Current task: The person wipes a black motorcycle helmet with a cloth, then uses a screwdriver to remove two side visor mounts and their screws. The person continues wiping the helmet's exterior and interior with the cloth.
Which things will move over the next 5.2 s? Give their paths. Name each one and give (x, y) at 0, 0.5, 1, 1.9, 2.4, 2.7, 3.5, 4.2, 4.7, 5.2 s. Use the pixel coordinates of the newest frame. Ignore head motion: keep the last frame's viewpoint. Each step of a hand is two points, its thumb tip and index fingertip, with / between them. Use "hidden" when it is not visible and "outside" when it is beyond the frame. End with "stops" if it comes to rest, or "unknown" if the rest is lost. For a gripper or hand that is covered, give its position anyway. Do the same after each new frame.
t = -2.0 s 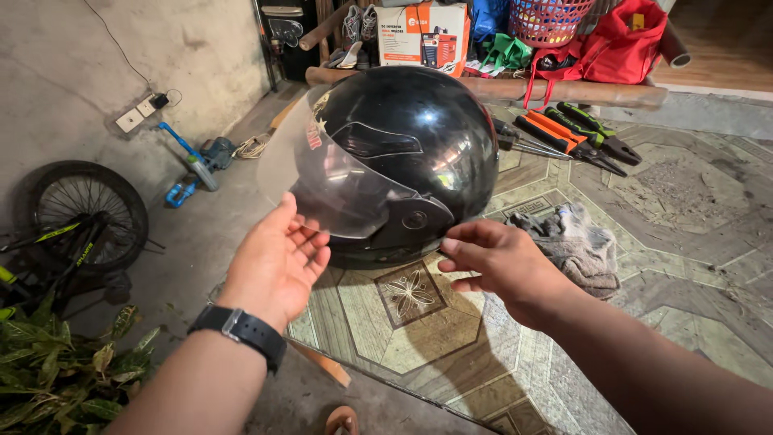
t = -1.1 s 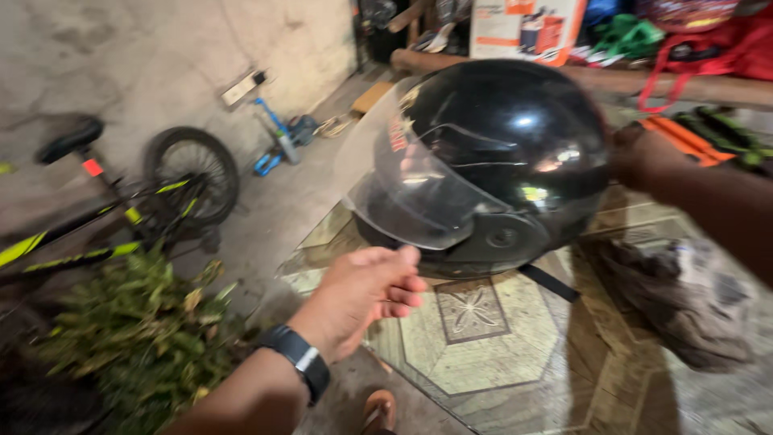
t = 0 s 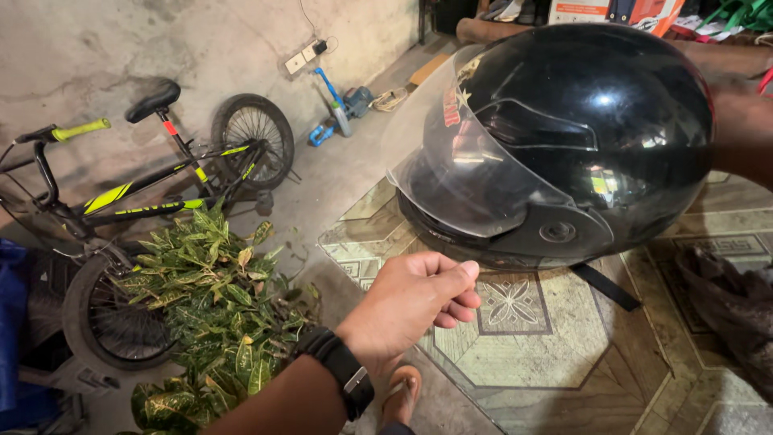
black motorcycle helmet with clear visor: (556, 145) (556, 145) (498, 177) (520, 159) (496, 139) stops
screwdriver with black and red handle: hidden hidden (687, 263) (620, 333) (592, 341) (593, 339) (605, 336) (615, 332) (603, 333) (599, 332)
left hand: (471, 265)/(470, 288) (453, 205)/(450, 226) (359, 153)/(401, 175) (514, 75)/(485, 29) (588, 88)/(540, 16) (592, 88)/(544, 10) (586, 90)/(541, 12) (580, 91)/(537, 16) (581, 90)/(538, 15) (561, 184)/(518, 192)
right hand: (647, 154)/(668, 119) outside (668, 269)/(666, 278) (602, 336)/(593, 363) (584, 356)/(591, 360) (590, 350)/(576, 366) (608, 343)/(593, 371) (598, 340)/(607, 365) (581, 333)/(603, 370) (587, 326)/(595, 385)

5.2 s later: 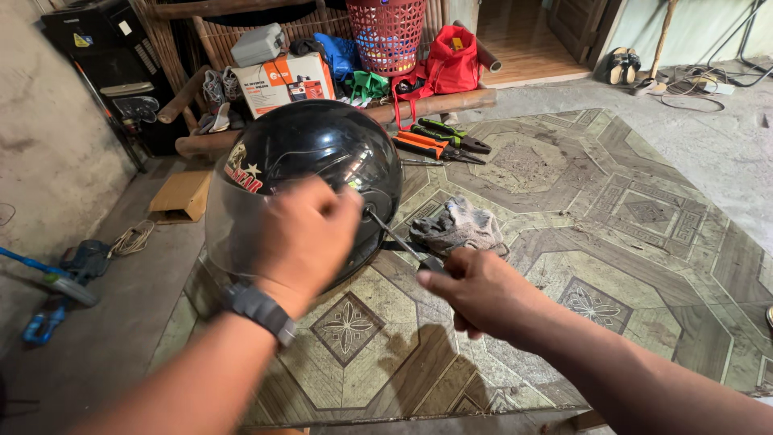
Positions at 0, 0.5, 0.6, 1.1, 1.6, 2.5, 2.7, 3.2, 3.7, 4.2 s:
screwdriver with black and red handle: (430, 265) (419, 267) (418, 270) (426, 265) (429, 263) (469, 278) (482, 273) (484, 269) (489, 265) (488, 264)
left hand: (357, 196)/(336, 216) (397, 225)/(401, 239) (394, 227)/(402, 237) (394, 228)/(401, 234) (372, 218)/(376, 221) (357, 212)/(365, 212) (358, 200)/(365, 208) (363, 205)/(377, 207) (363, 203)/(378, 205) (365, 198)/(371, 205)
right hand: (425, 272)/(451, 303) (435, 271)/(440, 304) (448, 276)/(439, 306) (448, 272)/(441, 283) (438, 289)/(437, 279) (482, 309)/(482, 291) (495, 304)/(490, 282) (501, 297)/(494, 279) (504, 291)/(497, 274) (505, 288)/(498, 273)

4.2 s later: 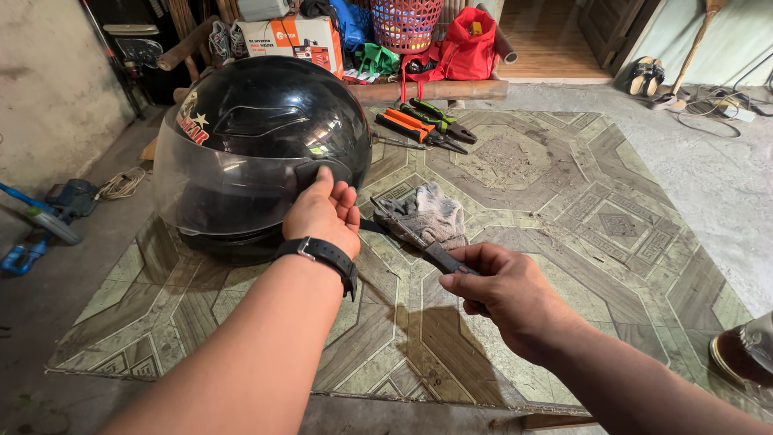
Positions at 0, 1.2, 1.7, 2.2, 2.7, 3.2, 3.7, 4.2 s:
left hand: (323, 170)/(330, 179) (314, 166)/(325, 175) (322, 163)/(330, 179) (325, 168)/(340, 181) (319, 176)/(343, 177) (318, 178)/(332, 178) (316, 169)/(330, 175) (339, 215)/(344, 219)
right hand: (446, 279)/(445, 264) (449, 280)/(449, 267) (446, 283)/(445, 269) (446, 280)/(445, 268) (447, 283)/(446, 272) (448, 286)/(448, 275) stops

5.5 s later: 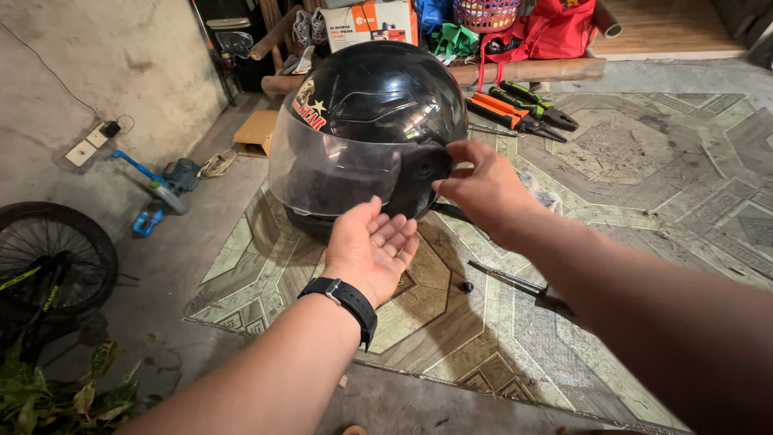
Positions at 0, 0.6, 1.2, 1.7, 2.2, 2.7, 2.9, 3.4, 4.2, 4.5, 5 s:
black visor side cover plate: (420, 175) (419, 230) (486, 286) (505, 311) (493, 316) stops
small gray visor mount bracket: hidden (421, 248) (417, 248) (413, 235) (429, 218) (425, 209) (431, 209) (437, 208) (433, 201) (429, 185) (423, 192)
left hand: (373, 200)/(388, 213) (373, 216)/(383, 220) (414, 261)/(400, 243) (419, 246)/(411, 249) (422, 229)/(421, 235) (406, 209)/(412, 218) (402, 210)/(409, 216) (419, 210)/(424, 216) (349, 183)/(368, 205) (346, 186)/(369, 210) (347, 187)/(378, 208)
right hand: (434, 186)/(444, 154) (441, 241)/(448, 235) (510, 295)/(510, 285) (534, 322)/(527, 309) (483, 258)/(474, 242) (445, 207)/(441, 206) (452, 207)/(446, 208) (452, 216)/(451, 208) (442, 201)/(441, 196) (436, 184)/(438, 180) (428, 180)/(439, 186)

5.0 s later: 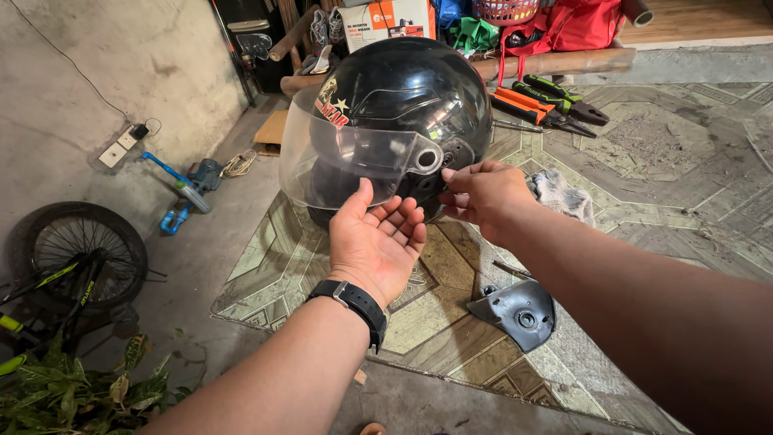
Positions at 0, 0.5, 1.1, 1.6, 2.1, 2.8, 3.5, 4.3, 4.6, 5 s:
black motorcycle helmet with clear visor: (391, 130) (391, 130) (391, 130) (391, 130) (391, 130) (391, 130) (368, 132) (356, 139) (363, 140) (361, 127)
screwdriver with black and red handle: (513, 272) (513, 272) (513, 272) (513, 272) (513, 272) (513, 272) (513, 272) (513, 272) (513, 272) (551, 282)
small gray visor mount bracket: (440, 184) (436, 185) (425, 188) (450, 204) (543, 238) (584, 264) stops
left hand: (362, 179)/(393, 200) (377, 174)/(410, 196) (360, 171)/(400, 198) (360, 179)/(400, 204) (399, 206)/(406, 220) (254, 135)/(255, 148) (361, 33)/(386, 58) (270, 114)/(286, 144) (288, 54)/(314, 75) (261, 85)/(299, 98)
right hand: (445, 172)/(455, 178) (445, 171)/(456, 178) (436, 175)/(454, 172) (456, 207)/(465, 204) (551, 249)/(560, 239) (439, 203)/(454, 200) (391, 155)/(441, 177) (449, 138)/(446, 165) (451, 177)/(445, 192) (466, 108)/(455, 132)

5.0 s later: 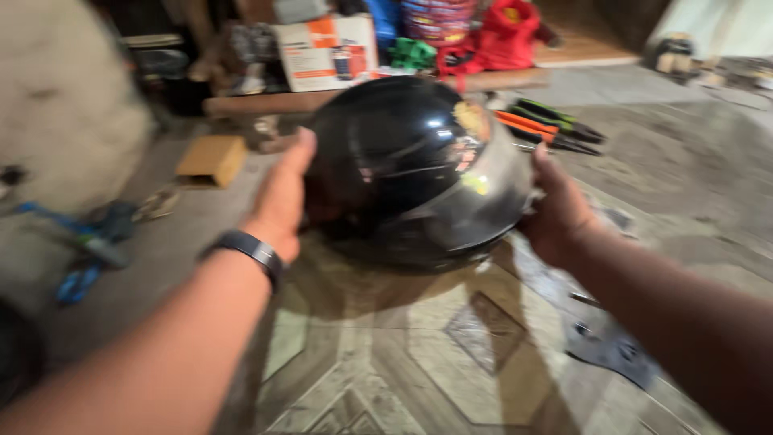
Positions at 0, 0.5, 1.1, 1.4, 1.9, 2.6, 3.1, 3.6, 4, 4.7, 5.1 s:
black motorcycle helmet with clear visor: (417, 173) (424, 179) (478, 183) stops
screwdriver with black and red handle: (706, 329) (715, 331) (726, 333) (722, 320) (598, 333) (594, 323) (587, 328) (590, 328) (587, 331) (602, 336) (595, 328)
small black visor screw: hidden hidden (548, 248) (548, 248) (548, 248) (534, 244) (531, 243) (535, 243) (538, 246) (554, 249) (544, 246)
left hand: (306, 129)/(337, 141) (360, 209)/(346, 206) (565, 330)/(566, 344) (502, 289)/(499, 296) (498, 255)/(443, 148) (496, 254)/(444, 148) (498, 255)/(445, 151) (555, 285)/(532, 303) (557, 273)/(571, 302) (556, 271)/(561, 285) (554, 268)/(557, 277)
right hand: (544, 149)/(511, 172) (594, 181)/(592, 190) (749, 353)/(733, 320) (731, 338)/(712, 317) (619, 350)/(621, 375) (601, 348)/(610, 367) (589, 347)/(600, 369) (593, 345)/(610, 359) (634, 338)/(605, 358) (643, 344)/(604, 378) (620, 358)/(615, 359)

